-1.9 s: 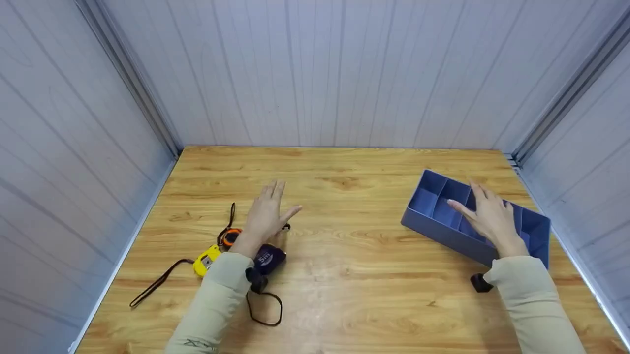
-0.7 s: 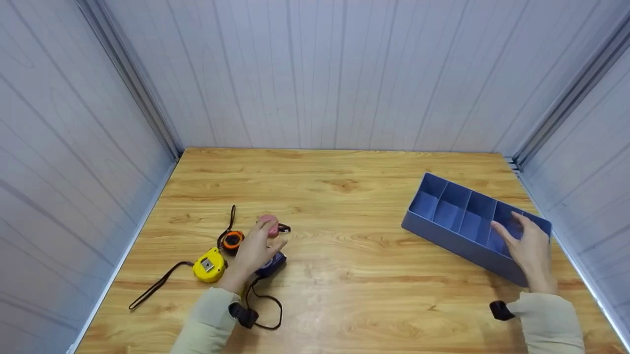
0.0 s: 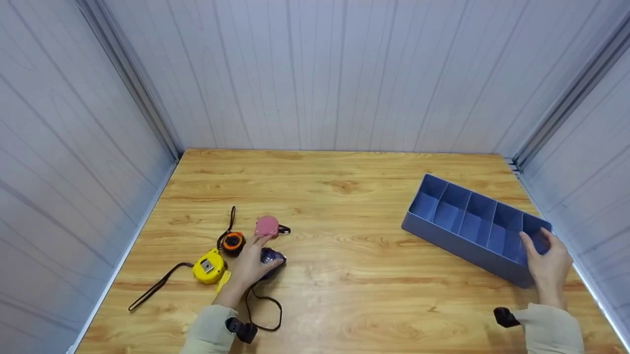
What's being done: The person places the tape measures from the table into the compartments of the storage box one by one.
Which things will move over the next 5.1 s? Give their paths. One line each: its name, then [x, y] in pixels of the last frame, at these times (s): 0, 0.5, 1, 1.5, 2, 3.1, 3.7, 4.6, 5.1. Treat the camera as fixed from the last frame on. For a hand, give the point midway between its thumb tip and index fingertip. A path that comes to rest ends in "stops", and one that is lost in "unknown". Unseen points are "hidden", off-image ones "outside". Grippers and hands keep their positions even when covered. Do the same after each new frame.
blue storage box with compartments: [475, 229] [475, 229] [475, 229] [475, 230] [476, 229] [459, 227] [445, 225] [426, 225] [415, 227]
right hand: [531, 229] [548, 238] [551, 249] [549, 255] [546, 254] [527, 248] [514, 243] [492, 239] [480, 237]

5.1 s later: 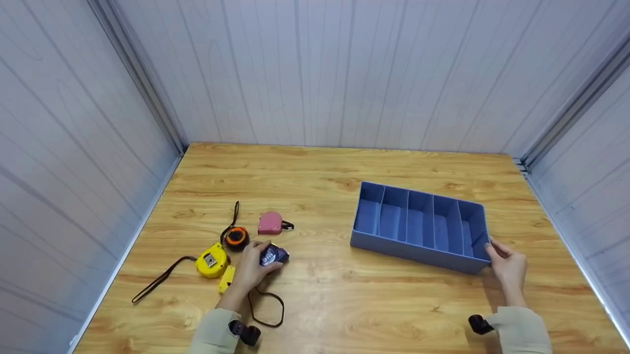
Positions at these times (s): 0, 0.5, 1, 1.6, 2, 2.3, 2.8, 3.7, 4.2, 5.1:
blue storage box with compartments: [419, 226] [409, 227] [399, 226] [386, 227] [380, 227] stops
dark blue tape measure: [274, 256] [274, 256] [274, 256] [274, 255] [273, 255] [273, 255] [274, 255] [276, 248] [284, 235] [299, 221]
left hand: [273, 250] [273, 250] [273, 250] [273, 250] [273, 250] [273, 251] [273, 251] [275, 241] [283, 230] [300, 215]
right hand: [485, 238] [473, 235] [462, 233] [450, 231] [443, 231] stops

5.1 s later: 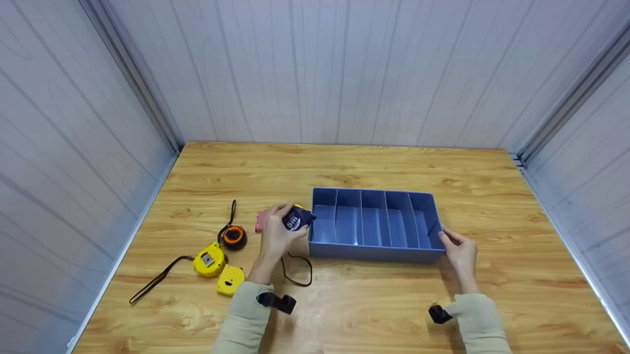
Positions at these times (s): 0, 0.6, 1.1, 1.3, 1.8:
dark blue tape measure: [296, 219] [312, 206] [322, 200] [326, 200] [330, 202]
left hand: [296, 213] [311, 200] [322, 194] [326, 195] [330, 196]

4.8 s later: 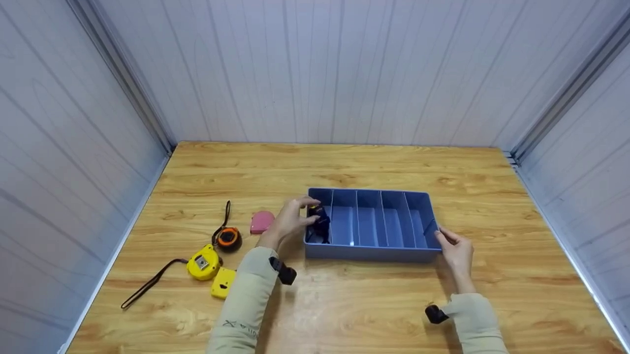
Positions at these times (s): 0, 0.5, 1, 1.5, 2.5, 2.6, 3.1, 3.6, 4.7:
pink tape measure: [262, 222] [262, 222] [262, 222] [264, 222] [267, 221] [267, 221] [267, 220] [268, 215] [281, 212]
left hand: [316, 208] [310, 207] [295, 210] [278, 211] [271, 217] [271, 217] [269, 216] [269, 210] [284, 204]

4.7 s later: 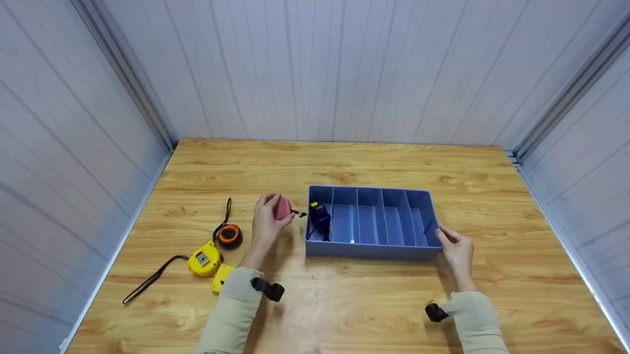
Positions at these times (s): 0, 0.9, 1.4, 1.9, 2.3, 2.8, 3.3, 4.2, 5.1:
pink tape measure: [282, 208] [304, 215] [320, 219] [332, 217] [339, 216] [343, 213] [350, 213] [351, 216] [347, 220]
left hand: [284, 202] [308, 209] [324, 211] [337, 212] [344, 210] [348, 208] [355, 208] [356, 212] [352, 217]

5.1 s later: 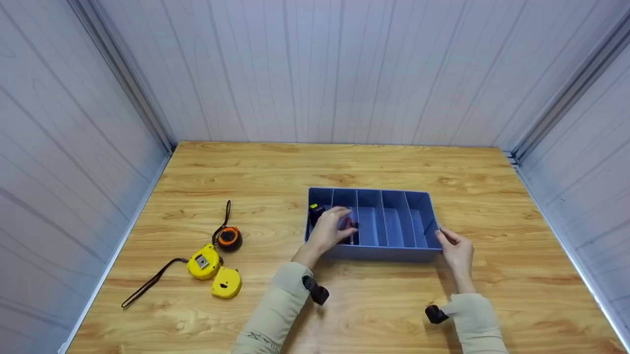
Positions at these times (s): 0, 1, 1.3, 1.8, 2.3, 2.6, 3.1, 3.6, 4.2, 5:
left hand: [351, 218] [346, 218] [342, 220] [331, 226] [316, 230] [303, 233] [281, 242] [260, 250] [243, 268] [238, 277]

